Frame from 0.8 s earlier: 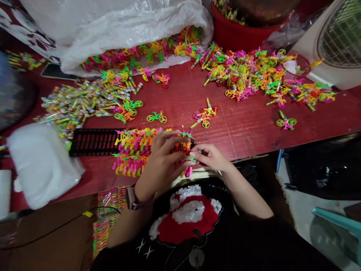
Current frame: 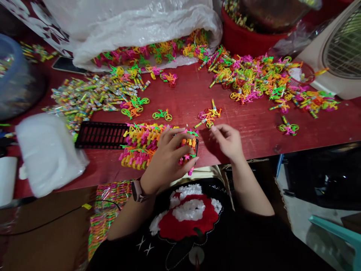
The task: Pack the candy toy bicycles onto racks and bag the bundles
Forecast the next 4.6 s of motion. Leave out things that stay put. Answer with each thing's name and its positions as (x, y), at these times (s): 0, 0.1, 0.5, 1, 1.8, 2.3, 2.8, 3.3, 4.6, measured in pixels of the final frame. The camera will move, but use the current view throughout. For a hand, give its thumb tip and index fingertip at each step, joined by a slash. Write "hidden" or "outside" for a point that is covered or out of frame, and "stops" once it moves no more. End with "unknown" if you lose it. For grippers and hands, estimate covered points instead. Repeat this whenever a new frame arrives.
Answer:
orange and yellow candy toy bicycle: (214, 112) (214, 112) (222, 108) (228, 130) (203, 140) (229, 131) (212, 138) (199, 143) (196, 134)
pink, orange and yellow candy toy bicycle: (206, 119) (206, 119) (206, 119) (206, 119) (206, 119) (206, 119) (206, 119) (206, 119) (236, 136)
left hand: (195, 158)/(193, 156) (194, 157)/(192, 156) (197, 165)/(195, 147) (196, 162)/(199, 139) (198, 162)/(200, 135) (196, 161)/(199, 136) (198, 157)/(195, 135) (196, 157)/(194, 135) (196, 147)/(195, 124)
right hand: (212, 129)/(210, 133) (221, 116)/(218, 114) (225, 114)/(218, 109) (235, 133)/(232, 131) (197, 147)/(195, 142) (213, 134)/(216, 133) (199, 141)/(201, 140) (199, 145)/(195, 144) (231, 138)/(233, 137)

